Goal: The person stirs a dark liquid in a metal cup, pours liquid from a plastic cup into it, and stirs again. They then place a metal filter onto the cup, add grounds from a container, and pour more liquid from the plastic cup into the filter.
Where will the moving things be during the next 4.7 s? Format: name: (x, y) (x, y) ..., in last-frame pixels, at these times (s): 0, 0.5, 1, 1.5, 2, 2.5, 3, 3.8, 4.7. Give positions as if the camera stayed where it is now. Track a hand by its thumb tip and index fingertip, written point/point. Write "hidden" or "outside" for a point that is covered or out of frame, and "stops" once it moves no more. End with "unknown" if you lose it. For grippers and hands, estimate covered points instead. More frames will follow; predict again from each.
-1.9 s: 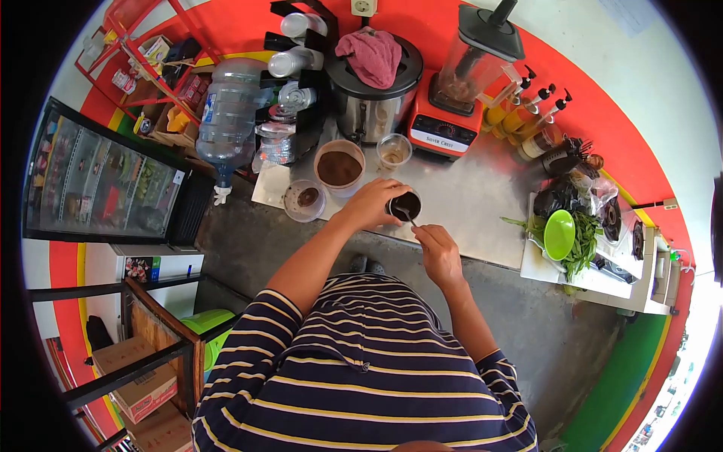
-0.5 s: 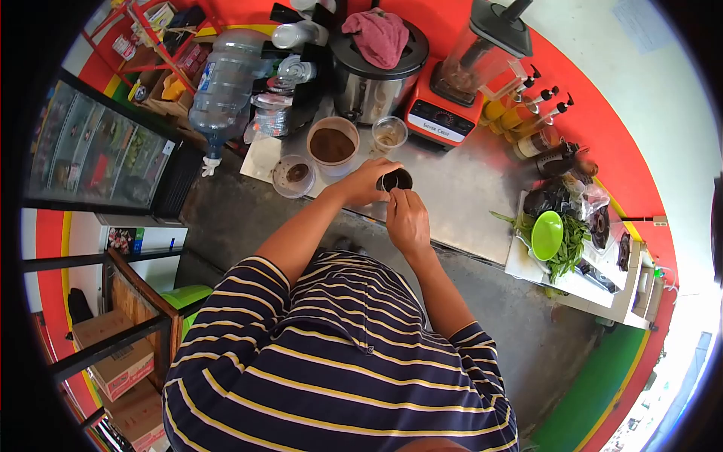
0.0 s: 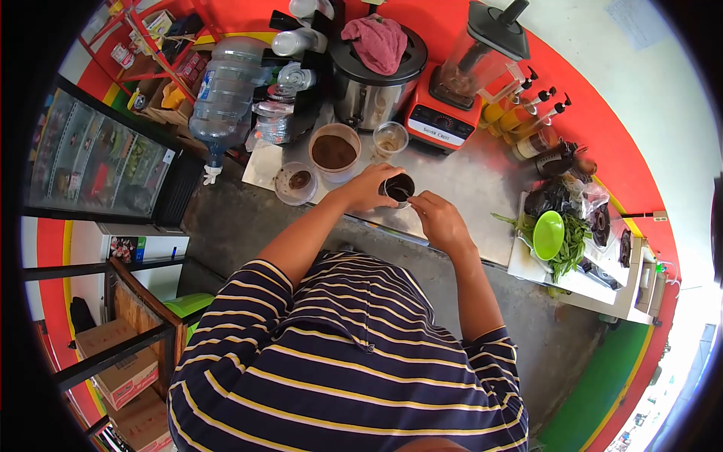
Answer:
metal spoon: (407, 198) (412, 194) (411, 196) (402, 201) (408, 190) (405, 200) (415, 194) (418, 195) (430, 196)
clear plastic cup: (390, 140) (390, 140) (390, 140) (390, 140) (390, 140) (390, 140) (394, 139) (398, 117) (402, 158)
left hand: (393, 204)/(405, 169) (394, 205)/(404, 168) (394, 206)/(405, 171) (396, 205)/(404, 167) (396, 203)/(404, 168) (393, 204)/(402, 167) (387, 148)/(395, 109) (414, 134)/(401, 90) (402, 173)/(423, 140)
right hand: (416, 204)/(413, 197) (417, 203)/(415, 196) (419, 204)/(418, 196) (413, 208)/(410, 202) (414, 200)/(412, 191) (408, 208)/(406, 199) (426, 195)/(425, 189) (430, 194)/(426, 189) (452, 194)/(443, 193)

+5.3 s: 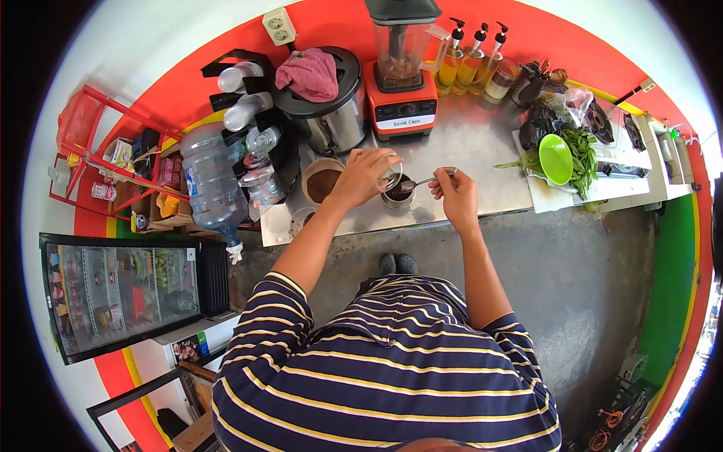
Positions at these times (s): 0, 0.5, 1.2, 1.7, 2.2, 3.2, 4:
metal spoon: (423, 181) (422, 180) (424, 182) (412, 189) (409, 189) (415, 188) (412, 182)
clear plastic cup: (390, 175) (390, 177) (390, 173) (371, 143) (376, 150) (378, 162) (378, 162)
left hand: (385, 181)/(400, 157) (383, 182)/(400, 161) (385, 181)/(397, 155) (386, 149)/(362, 118) (390, 160)/(365, 128) (401, 207)/(390, 170) (397, 199)/(390, 163)

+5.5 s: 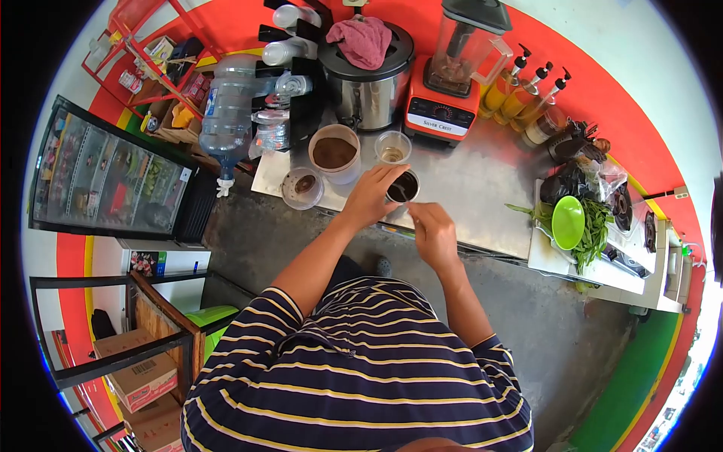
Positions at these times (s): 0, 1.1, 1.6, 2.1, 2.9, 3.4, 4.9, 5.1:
right hand: (414, 212)/(410, 203) (419, 218)/(414, 209) (419, 212)/(414, 203) (423, 209)/(415, 199) (427, 210)/(422, 199) (424, 212)/(420, 202) (423, 218)/(420, 206) (419, 227)/(413, 214)

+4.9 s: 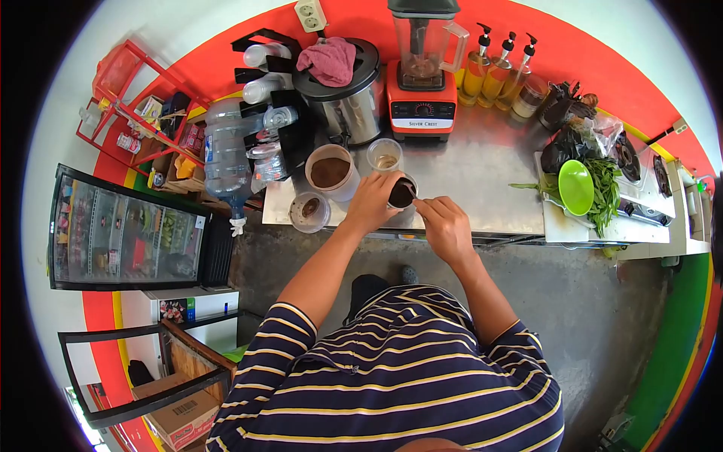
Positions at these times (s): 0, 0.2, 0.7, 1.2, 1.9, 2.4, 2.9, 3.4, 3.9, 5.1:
metal spoon: (413, 195) (406, 208) (407, 204) (411, 193) (410, 196) (406, 201) (402, 209) (407, 205) (404, 198) (406, 186)
right hand: (424, 214)/(417, 203) (422, 224)/(413, 212) (421, 214)/(415, 204) (422, 199)/(419, 191) (425, 213)/(416, 203) (420, 224)/(410, 209) (411, 234)/(405, 223) (421, 207)/(416, 201) (418, 201)/(413, 195) (413, 180)/(410, 176)

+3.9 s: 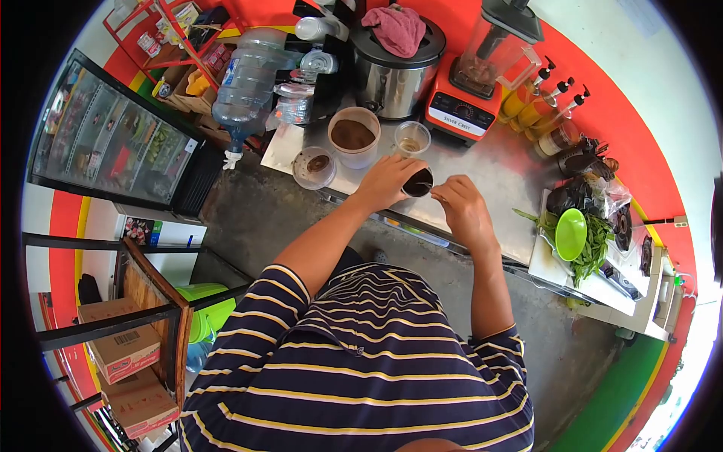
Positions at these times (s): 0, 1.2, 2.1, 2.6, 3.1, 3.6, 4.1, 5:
metal spoon: (428, 186) (430, 176) (423, 191) (424, 180) (428, 173) (416, 178) (417, 174) (425, 170)
left hand: (415, 191)/(427, 165) (411, 191)/(427, 161) (413, 190)/(426, 158) (409, 189)/(423, 150) (410, 186)/(414, 149) stops
right hand: (440, 195)/(438, 187) (439, 173)/(437, 168) (433, 200)/(429, 192) (433, 187)/(432, 180) (437, 183)/(436, 175) (422, 191)/(421, 183) (423, 190)/(419, 180) (431, 182)/(430, 174)

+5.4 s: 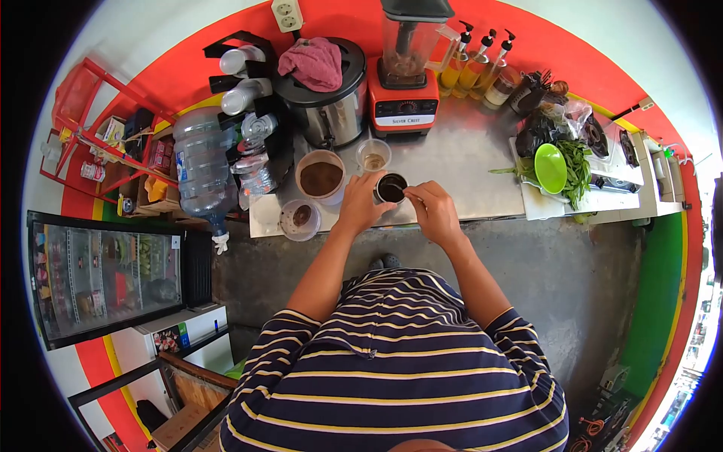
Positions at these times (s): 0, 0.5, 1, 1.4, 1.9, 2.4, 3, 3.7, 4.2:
left hand: (392, 204)/(386, 170) (392, 208)/(389, 172) (393, 207)/(391, 172) (391, 209)/(390, 172) (391, 210)/(390, 173) (390, 210)/(393, 173) (392, 208)/(391, 171) (388, 207)/(360, 179) (396, 201)/(368, 177)
right hand: (410, 195)/(407, 189) (419, 182)/(416, 179) (418, 178)/(416, 178) (423, 185)/(419, 184) (422, 186)/(418, 183) (413, 193)/(410, 188) (419, 202)/(416, 197) (414, 207)/(408, 198) (410, 192)/(405, 186)

